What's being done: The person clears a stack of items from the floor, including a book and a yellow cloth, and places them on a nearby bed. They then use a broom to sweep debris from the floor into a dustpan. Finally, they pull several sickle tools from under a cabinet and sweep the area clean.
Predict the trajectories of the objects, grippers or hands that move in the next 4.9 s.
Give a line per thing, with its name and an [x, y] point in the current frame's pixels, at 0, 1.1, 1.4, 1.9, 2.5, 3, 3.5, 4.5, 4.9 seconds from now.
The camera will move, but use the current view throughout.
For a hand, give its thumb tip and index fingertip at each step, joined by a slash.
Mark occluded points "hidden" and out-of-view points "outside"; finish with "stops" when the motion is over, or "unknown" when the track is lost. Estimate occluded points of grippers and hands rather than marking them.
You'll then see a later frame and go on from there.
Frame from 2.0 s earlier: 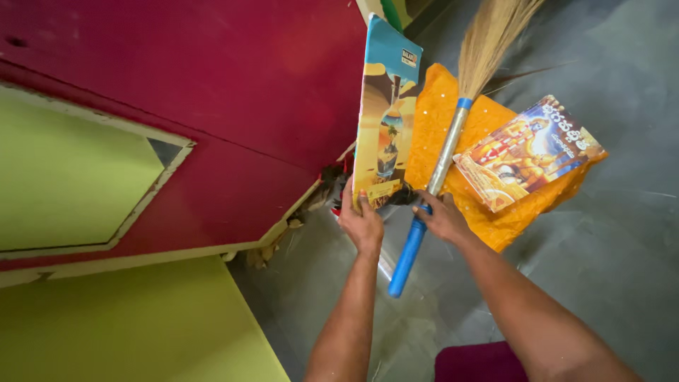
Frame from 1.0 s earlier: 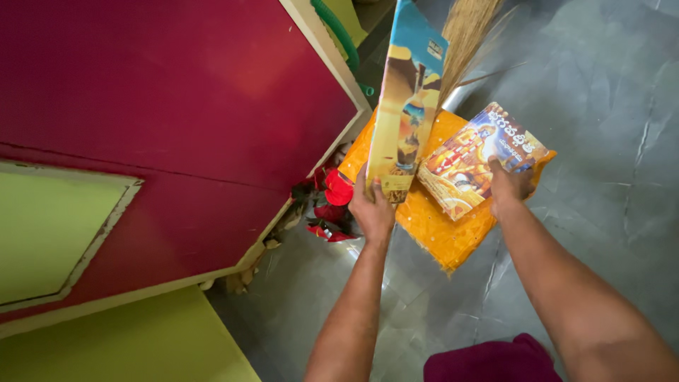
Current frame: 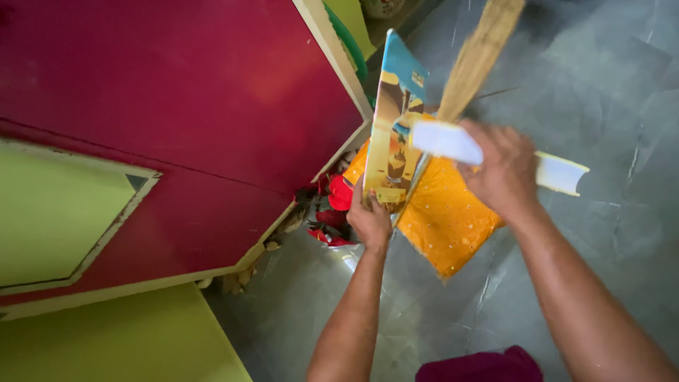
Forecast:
blue and yellow notebook: [395, 125] [389, 108] [436, 3] outside hidden hidden hidden hidden hidden
thick illustrated book: [496, 157] [487, 166] [618, 58] hidden hidden hidden hidden hidden hidden
left hand: [372, 190]/[362, 174] [360, 175]/[350, 161] [384, 127]/[377, 107] [484, 61]/[484, 33] unknown
right hand: [462, 164]/[464, 130] [488, 156]/[508, 125] outside unknown

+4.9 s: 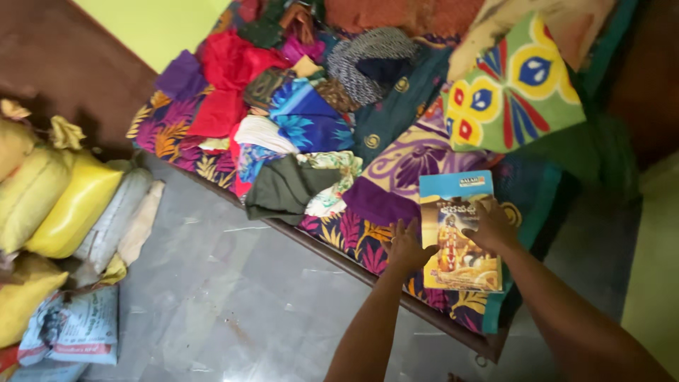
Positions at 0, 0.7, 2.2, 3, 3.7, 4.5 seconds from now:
thick illustrated book: [467, 242] [565, 303] hidden hidden hidden hidden
left hand: [439, 249]/[413, 217] [382, 281]/[351, 248] outside outside outside outside
right hand: [464, 233]/[478, 201] [422, 248]/[419, 207] outside outside outside outside

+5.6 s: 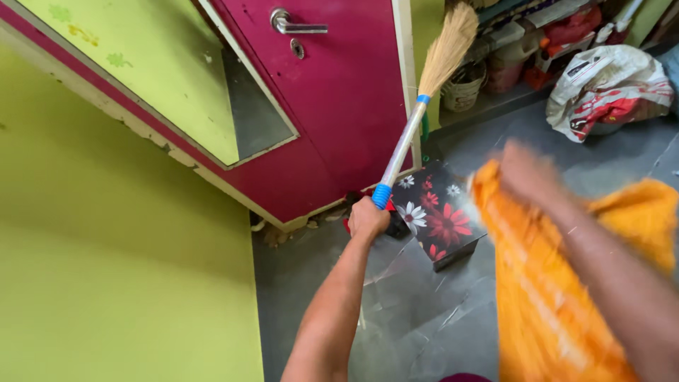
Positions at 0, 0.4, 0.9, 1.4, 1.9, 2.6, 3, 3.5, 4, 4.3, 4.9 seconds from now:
straw broom with blue handle: [417, 115] [399, 111] [417, 124] [404, 101] [418, 96] [497, 20] [524, 40] [566, 59] [457, 28] [400, 33] [405, 38]
orange cloth: [562, 281] [520, 29] [500, 288] [443, 176] [451, 282] [447, 228] [424, 232] [493, 238] [440, 195] [430, 183] [485, 176]
left hand: [385, 206]/[374, 206] [377, 214]/[367, 207] [376, 218]/[367, 207] [390, 202]/[380, 198] [419, 201]/[396, 203] [422, 180]/[408, 165] [421, 183]/[402, 159] [462, 179]/[457, 126] [449, 143]/[431, 108] [417, 131]/[409, 124] [392, 127]/[385, 123]
right hand: [505, 167]/[492, 162] [517, 153]/[506, 144] [496, 206]/[491, 204] [462, 213]/[453, 201] [460, 201]/[452, 195] [457, 186]/[445, 159] [485, 174]/[485, 156] [453, 168]/[448, 138] [427, 209]/[478, 141] [473, 179]/[478, 133] [546, 87]/[536, 81]

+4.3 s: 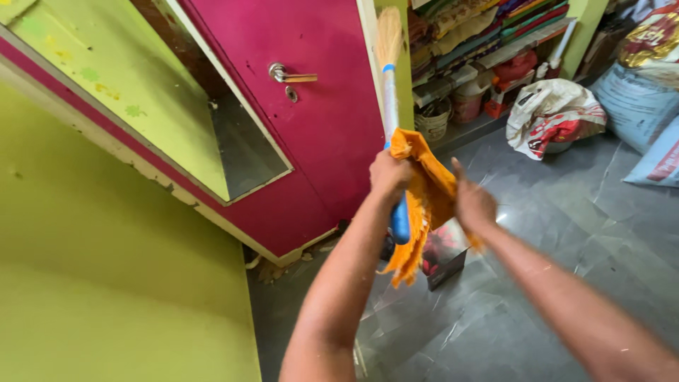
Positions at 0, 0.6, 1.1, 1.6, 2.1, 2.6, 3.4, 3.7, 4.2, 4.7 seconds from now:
straw broom with blue handle: [389, 87] [391, 96] [425, 87] [432, 143] [437, 199] [478, 188] [499, 212] [493, 212] [483, 219] [492, 229]
orange cloth: [424, 202] [469, 194] [459, 162] [450, 185] [464, 231] [469, 225] [458, 235] [453, 241] [450, 251] [456, 257]
black floral stool: [442, 253] [442, 253] [442, 253] [442, 253] hidden hidden [470, 215] [462, 225] [453, 237] [455, 252]
left hand: [408, 155]/[403, 153] [390, 159]/[383, 157] [405, 151]/[401, 147] [408, 222]/[414, 208] [410, 267]/[420, 260] [481, 269]/[484, 263] [472, 279]/[446, 274] [465, 285]/[442, 272] [459, 289]/[437, 276] [456, 298]/[436, 283]
right hand: [459, 196]/[458, 160] [502, 122]/[495, 118] [497, 100]/[484, 92] [501, 181]/[489, 172] [513, 267]/[502, 257] [493, 247]/[499, 240] [499, 250]/[502, 246] [495, 256]/[506, 240] [491, 264]/[500, 245] [497, 278]/[506, 258]

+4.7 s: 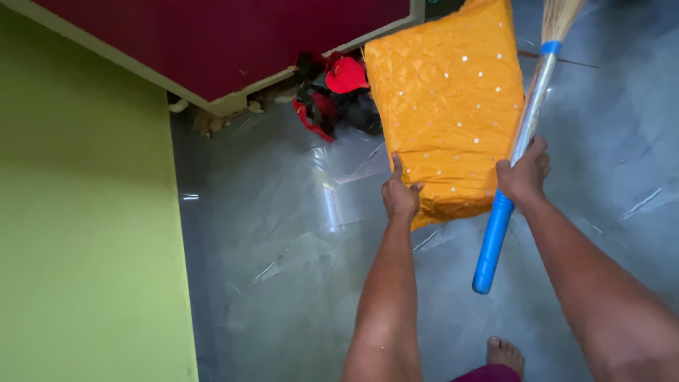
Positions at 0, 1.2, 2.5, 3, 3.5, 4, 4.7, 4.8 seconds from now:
straw broom with blue handle: [544, 72] [401, 156] [191, 179] [164, 181] [172, 183] [183, 184] [162, 176] [176, 180]
orange cloth: [448, 115] [351, 191] [178, 215] [166, 208] [161, 207] [175, 203] [152, 198] [163, 208]
black floral stool: [448, 119] [349, 197] [182, 217] [173, 209] [171, 207] [186, 202] [167, 194] [172, 198]
left hand: [419, 185]/[394, 155] [327, 267]/[300, 241] [154, 294]/[132, 282] [144, 282]/[124, 271] [133, 284]/[112, 273] [145, 273]/[128, 261] [115, 267]/[96, 251] [117, 267]/[96, 249]
right hand: [502, 166]/[537, 137] [394, 242]/[412, 213] [204, 261]/[217, 228] [173, 266]/[188, 225] [171, 271]/[193, 231] [175, 269]/[198, 231] [155, 253]/[173, 221] [166, 255]/[184, 227]

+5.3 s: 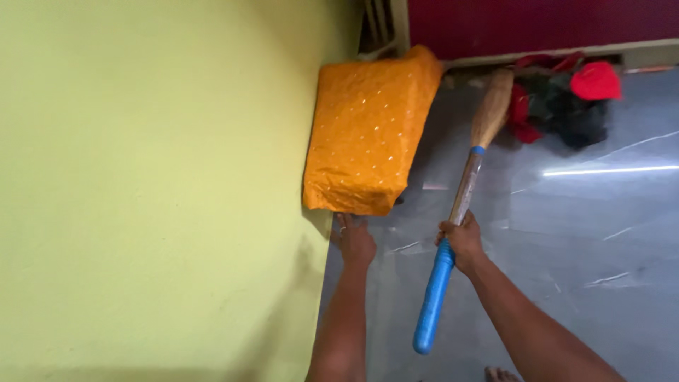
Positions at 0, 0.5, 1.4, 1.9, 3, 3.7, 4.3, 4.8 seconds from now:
straw broom with blue handle: [473, 168] [608, 177] outside outside outside outside outside outside
black pot with red flowers: [564, 101] [564, 101] [564, 101] [564, 101] [564, 101] [608, 133] outside outside
left hand: [370, 235]/[364, 217] [475, 232]/[469, 211] outside [639, 124]/[636, 98] [585, 180]/[574, 154] [585, 170]/[579, 160] outside outside
right hand: [440, 224]/[450, 214] [579, 241]/[581, 239] outside outside [658, 181]/[671, 177] [642, 187]/[660, 182] outside outside

